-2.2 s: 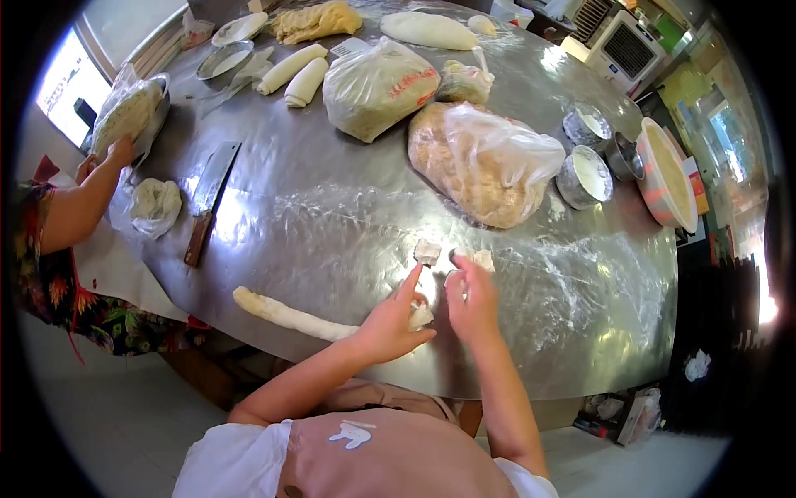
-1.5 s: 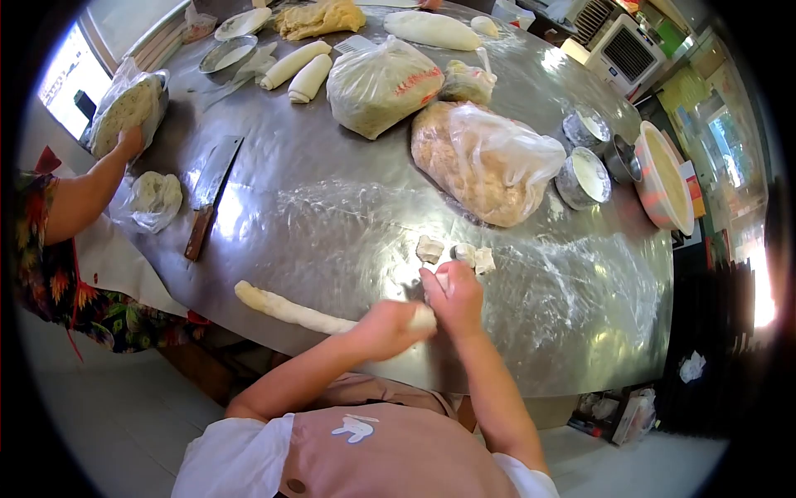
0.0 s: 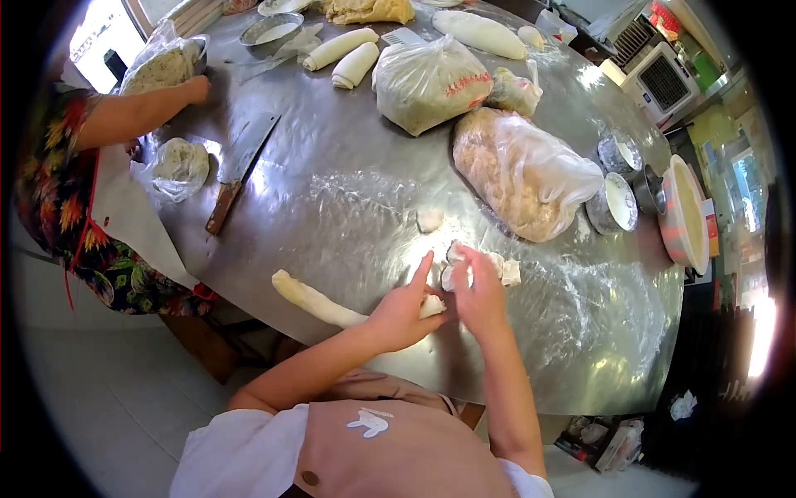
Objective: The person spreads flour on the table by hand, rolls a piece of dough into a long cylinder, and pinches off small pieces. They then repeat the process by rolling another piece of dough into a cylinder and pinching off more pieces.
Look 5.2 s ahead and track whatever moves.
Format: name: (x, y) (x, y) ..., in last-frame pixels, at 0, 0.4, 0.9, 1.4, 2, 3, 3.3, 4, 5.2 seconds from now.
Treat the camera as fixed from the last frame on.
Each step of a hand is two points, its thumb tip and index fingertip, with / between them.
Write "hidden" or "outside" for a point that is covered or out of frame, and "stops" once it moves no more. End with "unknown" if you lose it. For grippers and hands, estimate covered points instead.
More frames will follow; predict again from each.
long dough rope: (351, 320) (349, 315) (355, 317) (351, 313) (374, 316) (378, 321) (380, 324) (390, 321) (398, 315)
left hand: (442, 321)/(428, 254) (416, 320)/(427, 290) (439, 325)/(442, 299) (409, 319)/(418, 288) (438, 325)/(444, 292) (435, 329)/(427, 260) (440, 330)/(430, 256) (445, 329)/(449, 311) (429, 324)/(437, 302)
right hand: (455, 268)/(460, 248) (420, 292)/(430, 287) (442, 244)/(456, 231) (413, 294)/(422, 285) (457, 228)/(472, 215) (528, 297)/(557, 277) (465, 321)/(476, 291) (443, 305)/(456, 300) (437, 299)/(446, 297)

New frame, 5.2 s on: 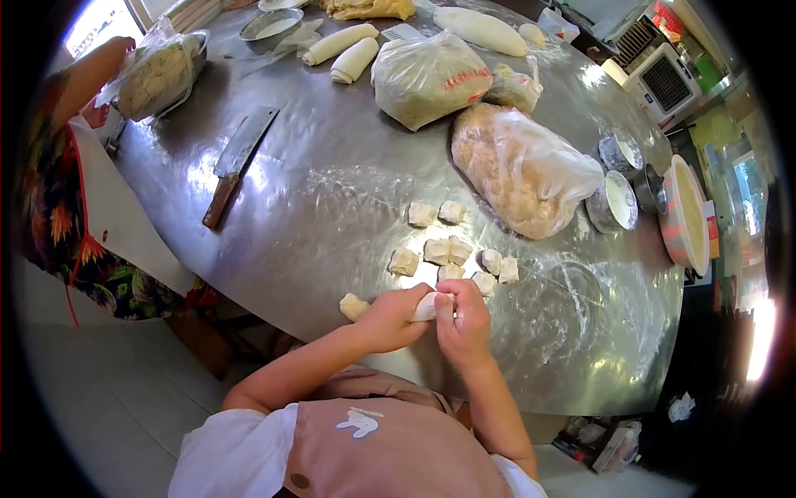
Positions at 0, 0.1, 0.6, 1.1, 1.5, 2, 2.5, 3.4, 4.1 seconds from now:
long dough rope: (393, 311) (393, 312) (428, 315) (432, 314) (429, 311) (427, 309) (429, 311) (402, 308) (398, 307)
small dough piece: hidden hidden hidden hidden (453, 305) (488, 240) stops
left hand: (425, 321)/(434, 298) (432, 322)/(437, 298) (444, 329)/(453, 302) (436, 329)/(455, 292) (436, 323)/(440, 308) (435, 321)/(432, 252) (427, 322)/(435, 309) (407, 321)/(415, 282) (408, 328)/(407, 270)
right hand: (432, 295)/(442, 293) (427, 297)/(441, 293) (473, 245)/(488, 236) (440, 302)/(452, 291) (432, 293)/(449, 293) (441, 294)/(451, 274) (418, 304)/(435, 296) (403, 293)/(408, 288) (430, 278)/(443, 259)

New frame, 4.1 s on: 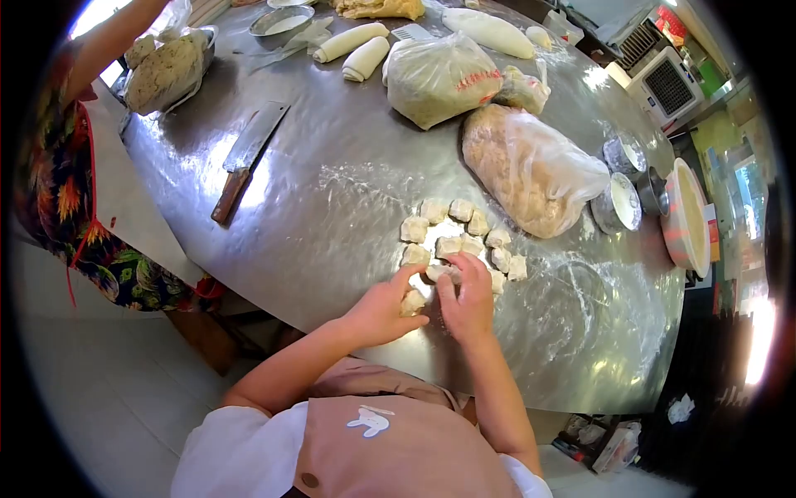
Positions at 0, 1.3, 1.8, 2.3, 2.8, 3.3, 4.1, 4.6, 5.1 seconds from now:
long dough rope: (412, 303) (434, 344) hidden hidden hidden hidden hidden hidden hidden
rolled dough log: (366, 59) (366, 59) (366, 59) (366, 59) (366, 59) (366, 59) (366, 58) (376, 64) (430, 204)
cleaver with wooden handle: (247, 156) (247, 156) (247, 156) (247, 156) (244, 157) (215, 143) (209, 134) stops
left hand: (421, 323)/(421, 266) (446, 364)/(446, 356) (423, 308)/(423, 236) (426, 252)/(431, 199) (268, 197)/(262, 157) (228, 164)/(216, 134) (347, 60)/(342, 42) (373, 66)/(368, 69) (393, 246)/(393, 187)
right hand: (443, 274)/(457, 255) (468, 282)/(480, 283) (468, 306)/(515, 267) (448, 257)/(468, 197) (291, 194)/(298, 135) (256, 160)/(266, 122) (342, 253)/(343, 214) (304, 182)/(318, 155) (363, 208)/(371, 178)

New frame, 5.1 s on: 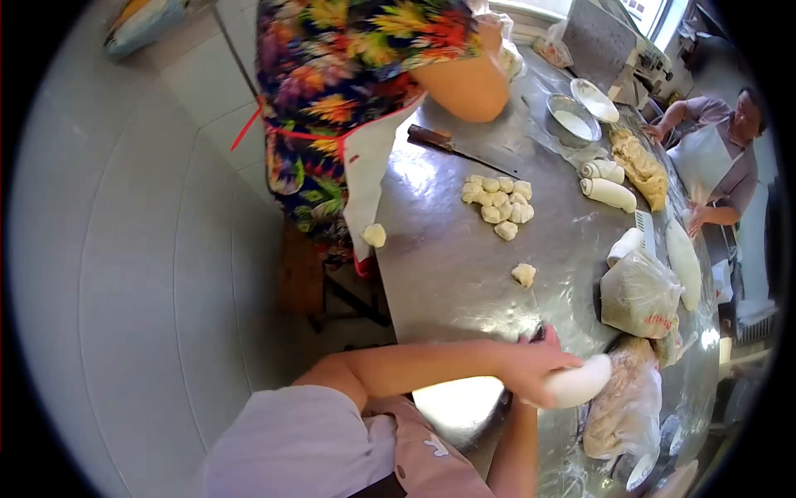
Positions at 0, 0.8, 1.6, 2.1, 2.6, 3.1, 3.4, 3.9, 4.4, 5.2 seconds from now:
rolled dough log: (570, 385) (505, 419) (502, 419) (513, 447) (510, 443) (510, 442) (510, 443) (499, 438) (524, 429) (515, 436)
left hand: (542, 403)/(573, 366) (452, 279)/(446, 243) (494, 431)/(524, 414) (498, 463)/(538, 444) (511, 464)/(538, 448) (511, 463)/(537, 449) (506, 462)/(535, 453) (485, 459)/(515, 447) (514, 438)/(528, 410) (500, 435)/(514, 410)
right hand: (526, 339)/(551, 327) (490, 459)/(520, 448) (503, 449)/(528, 441) (588, 479)/(595, 477) (644, 454)/(628, 460) (639, 464)/(627, 466) (583, 479)/(588, 485) (513, 446)/(539, 432) (528, 460)/(546, 457) (520, 450)/(529, 451)

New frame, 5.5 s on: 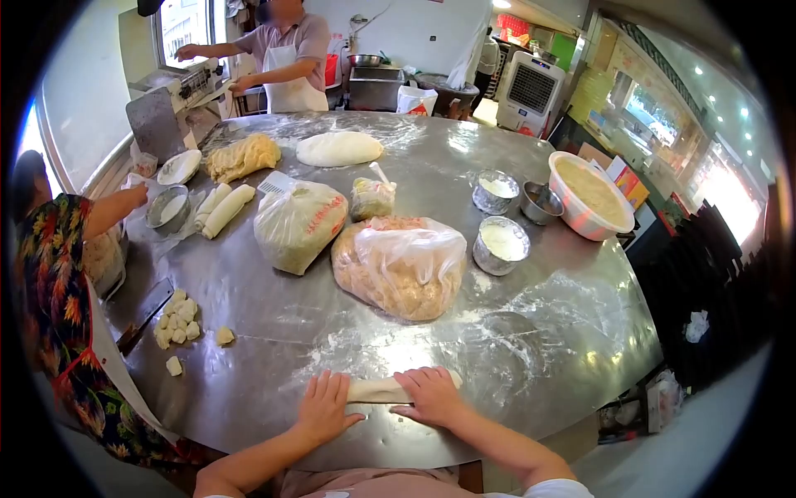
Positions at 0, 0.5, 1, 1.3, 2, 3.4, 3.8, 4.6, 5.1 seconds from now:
rolled dough log: (382, 390) (369, 390) (378, 406) (374, 384) (367, 390) (365, 390) (368, 397) stops
left hand: (362, 414)/(344, 386) (334, 411)/(315, 390) (376, 416)/(372, 392) (353, 371)/(336, 346) (348, 407)/(327, 391) (362, 403)/(347, 390) (337, 415)/(322, 383) (379, 373)/(359, 345) (367, 381)/(346, 353)
right hand: (393, 409)/(398, 375) (384, 402)/(394, 386) (382, 409)/(389, 389) (401, 366)/(408, 344) (413, 393)/(430, 380) (370, 401)/(383, 385) (392, 415)/(389, 387) (394, 351)/(404, 333) (402, 378)/(420, 354)

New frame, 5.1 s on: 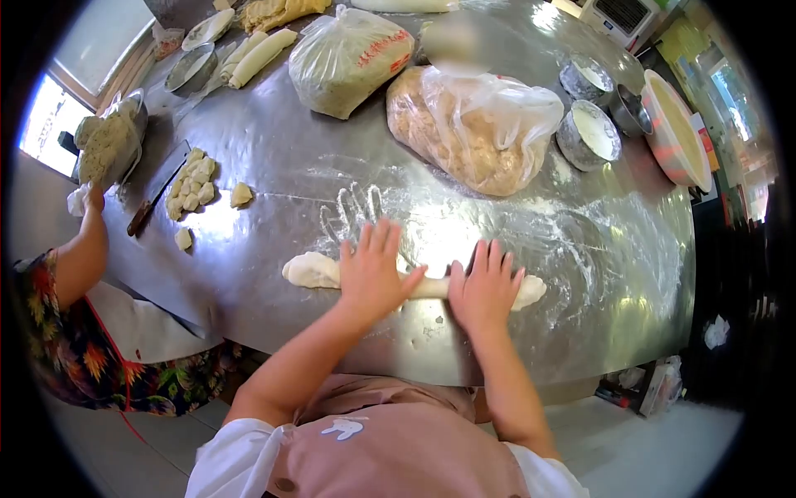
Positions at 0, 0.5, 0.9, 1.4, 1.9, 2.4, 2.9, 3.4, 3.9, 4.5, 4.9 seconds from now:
rolled dough log: (417, 286) (408, 310) (402, 289) (401, 275) (405, 291) (399, 296) (404, 273) (400, 277) (395, 304) (395, 330) (392, 294)
left hand: (417, 267)/(395, 226) (378, 316)/(365, 275) (349, 273)/(324, 233) (318, 226)/(290, 195) (321, 265)/(293, 230) (390, 298)/(382, 261) (365, 233)/(338, 197) (329, 228)/(302, 195) (317, 278)/(282, 239) (309, 289)/(284, 254) (315, 311)/(305, 275)
right hand: (458, 268)/(485, 243) (471, 324)/(497, 297) (497, 303)/(515, 277) (528, 254)/(552, 243) (521, 287)/(544, 270) (418, 288)/(435, 255) (463, 246)/(492, 224) (501, 253)/(530, 239) (508, 299)/(533, 279) (514, 321)/(538, 298) (519, 322)/(526, 297)

